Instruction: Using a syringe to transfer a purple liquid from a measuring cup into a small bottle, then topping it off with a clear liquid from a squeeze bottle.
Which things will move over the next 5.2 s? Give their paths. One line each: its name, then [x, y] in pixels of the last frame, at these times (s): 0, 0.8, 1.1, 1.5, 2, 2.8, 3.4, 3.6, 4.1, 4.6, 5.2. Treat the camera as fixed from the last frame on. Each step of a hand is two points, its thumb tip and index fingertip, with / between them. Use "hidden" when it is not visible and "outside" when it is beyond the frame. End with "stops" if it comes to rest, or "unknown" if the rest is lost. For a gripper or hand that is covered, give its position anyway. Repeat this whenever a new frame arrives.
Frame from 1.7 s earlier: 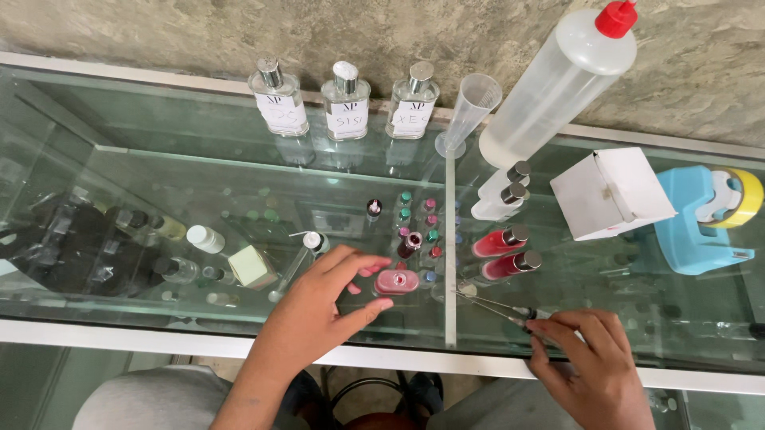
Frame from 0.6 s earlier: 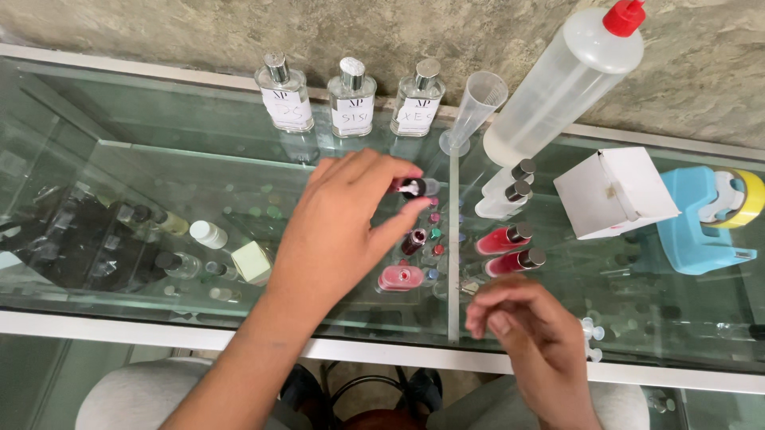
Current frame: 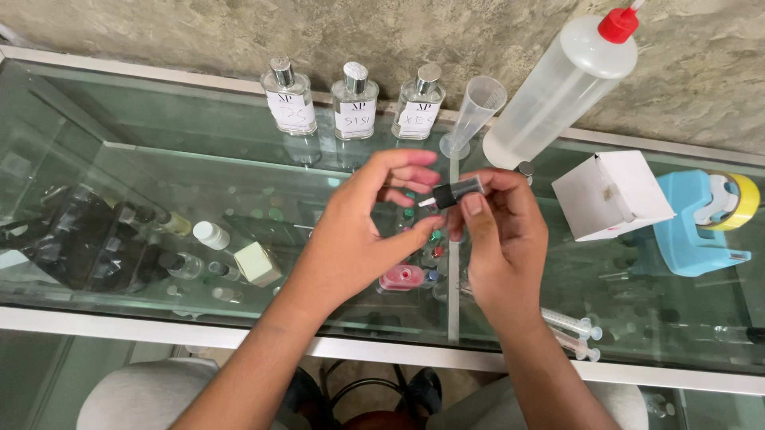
black spray cap with clear cover: [455, 192] [441, 222] [440, 216] [431, 212] [430, 216] [429, 218] [430, 217] [429, 217] [425, 222] [429, 216] [428, 217]
small dark purple bottle: [415, 241] [416, 239] [417, 231] stops
left hand: [435, 222]/[433, 162] [417, 251]/[427, 231] [415, 240]/[426, 227] stops
right hand: [473, 195]/[468, 190] [445, 228]/[453, 209] [451, 223]/[456, 202] [433, 222]/[443, 201] [425, 224]/[437, 192] [426, 225]/[433, 206] [432, 226]/[436, 211] [429, 228]/[441, 214] [431, 227]/[427, 208] [423, 223]/[435, 212] [426, 229]/[442, 219]

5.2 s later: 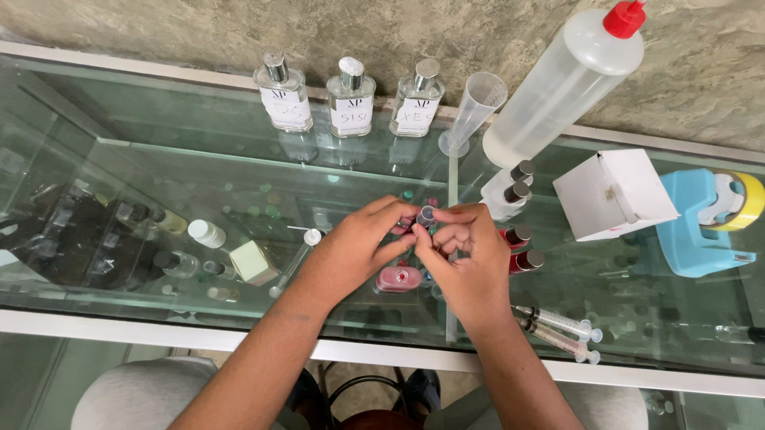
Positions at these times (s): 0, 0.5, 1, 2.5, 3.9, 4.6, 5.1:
black spray cap with clear cover: [426, 216] [427, 212] [424, 211] [440, 202] [443, 211] [424, 176] [463, 167]
small dark purple bottle: [414, 228] [414, 225] [414, 224] [418, 213] [419, 216] [414, 196] [446, 183]
left hand: [414, 242]/[418, 223] [411, 240]/[419, 221] [408, 239]/[417, 218] [409, 227]/[431, 196] [413, 228]/[432, 192] [414, 211]/[420, 183] [445, 195]/[453, 171]
right hand: [424, 229]/[440, 219] [428, 229]/[429, 199] [424, 225]/[430, 199] [433, 219]/[428, 189] [435, 222]/[424, 198] [441, 221]/[452, 175] [447, 245]/[426, 224]

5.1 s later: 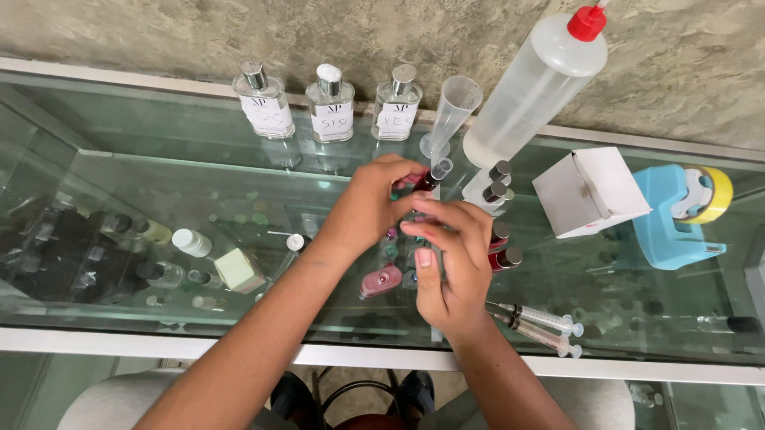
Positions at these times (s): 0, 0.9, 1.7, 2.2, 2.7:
black spray cap with clear cover: [440, 170] [447, 152] stops
small dark purple bottle: [424, 185] [435, 169] stops
large squeeze bottle with red cap: [534, 91] [534, 91] [534, 91] [535, 95] [588, 98]
left hand: [424, 197]/[431, 174] [440, 180]/[439, 158] [378, 206]/[403, 184] [392, 304]/[380, 252] [383, 305]/[386, 278]
right hand: [423, 245]/[403, 226] [419, 252]/[398, 252] [462, 256]/[449, 249] [520, 95]/[590, 22] [563, 90]/[645, 26]

